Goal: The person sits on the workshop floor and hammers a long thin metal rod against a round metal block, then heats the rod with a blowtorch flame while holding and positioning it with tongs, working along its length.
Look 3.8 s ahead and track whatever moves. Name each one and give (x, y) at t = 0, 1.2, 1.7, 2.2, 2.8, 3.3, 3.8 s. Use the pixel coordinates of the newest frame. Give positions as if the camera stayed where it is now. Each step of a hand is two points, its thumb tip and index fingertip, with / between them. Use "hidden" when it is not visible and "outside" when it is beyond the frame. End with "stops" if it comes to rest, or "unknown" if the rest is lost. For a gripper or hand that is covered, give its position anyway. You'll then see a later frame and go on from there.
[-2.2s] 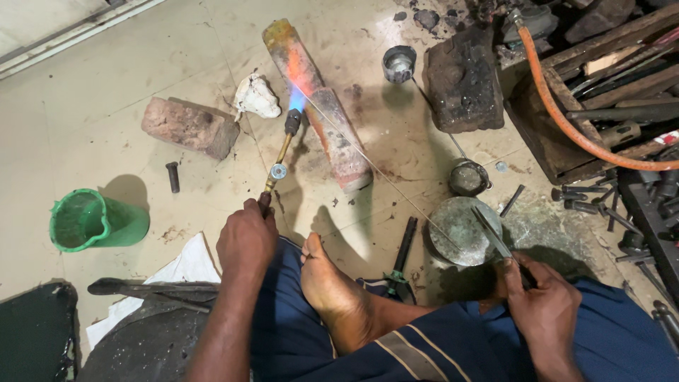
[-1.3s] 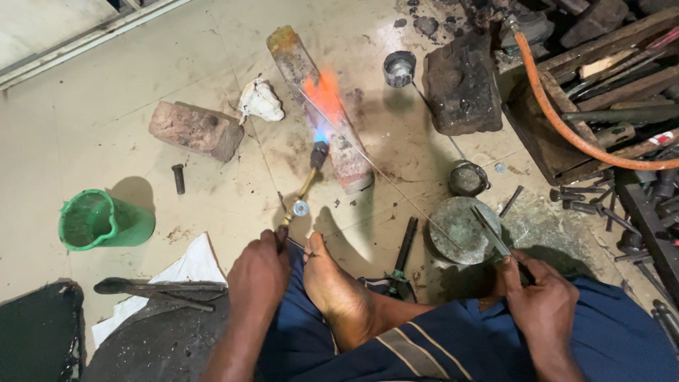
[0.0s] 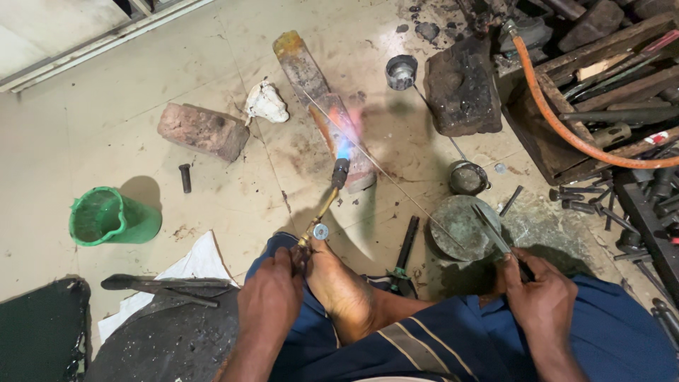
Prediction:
brass gas blowtorch: (316, 221) (322, 238) (338, 254) (336, 253) (294, 225) (319, 236) (305, 216)
metal tweezer tongs: (494, 233) (499, 237) (499, 235) (500, 237) (473, 250) (433, 244) (279, 224)
left hand: (300, 275)/(285, 261) (303, 290)/(289, 265) (313, 307)/(304, 274) (312, 306)/(302, 276) (281, 278)/(271, 267) (299, 293)/(285, 261) (290, 260)/(282, 259)
right hand: (509, 256)/(518, 248) (513, 259)/(520, 249) (513, 259)/(522, 249) (514, 257)/(522, 249) (490, 268)/(495, 258) (425, 268)/(434, 247) (309, 241)/(313, 214)

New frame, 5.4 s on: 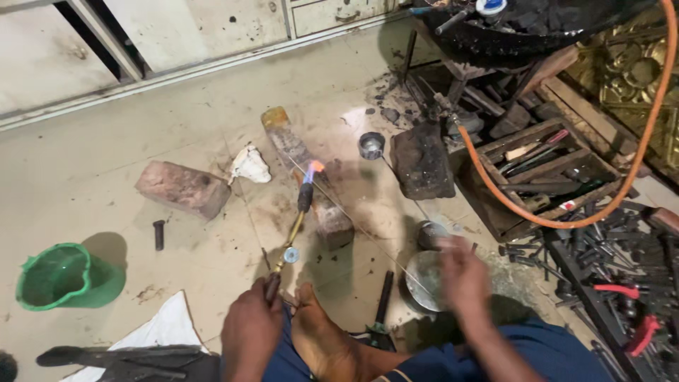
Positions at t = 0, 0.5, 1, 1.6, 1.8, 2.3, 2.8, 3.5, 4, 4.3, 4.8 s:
brass gas blowtorch: (286, 247) (343, 246) (335, 242) (292, 232) (194, 226) (165, 245) (166, 247) stops
metal tweezer tongs: hidden (523, 285) (523, 285) (523, 285) (523, 285) (504, 268) (522, 278) (479, 310) (422, 328) (422, 332) (429, 301)
left hand: (276, 296)/(265, 283) (325, 288)/(316, 281) (320, 282)/(314, 278) (279, 271)/(280, 253) (197, 261)/(183, 251) (185, 275)/(162, 276) (252, 320)/(228, 302) (264, 324)/(241, 305) (261, 327)/(245, 313) stops
right hand: (446, 248)/(442, 240) (416, 258)/(422, 230) (339, 247)/(345, 240) (322, 233)/(328, 240) (383, 261)/(376, 253) (518, 285)/(517, 295) (544, 294)/(544, 292) (487, 314)/(476, 296) (418, 316)/(414, 317) (422, 318)/(417, 321) (433, 310)/(429, 308)

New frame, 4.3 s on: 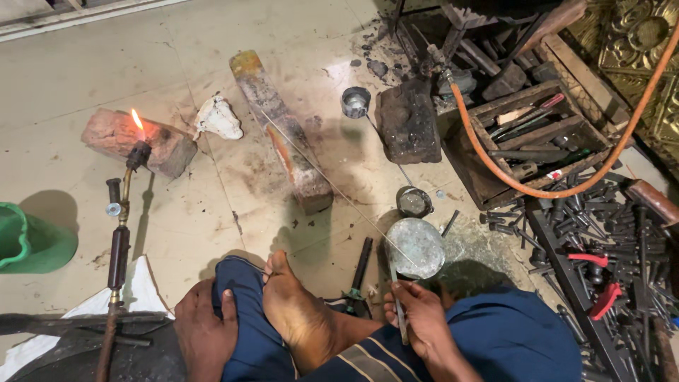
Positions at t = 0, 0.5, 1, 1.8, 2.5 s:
metal tweezer tongs: (397, 298) (406, 268) (459, 114) hidden hidden
long thin metal rod: (341, 193) (347, 189) (371, 96) hidden hidden
left hand: (228, 293)/(211, 278) (227, 293)/(211, 279) (229, 291)/(212, 279) outside outside
right hand: (397, 284)/(392, 286) (409, 276)/(405, 274) (468, 134)/(460, 145) (166, 308)/(173, 300) (296, 219)/(300, 216)

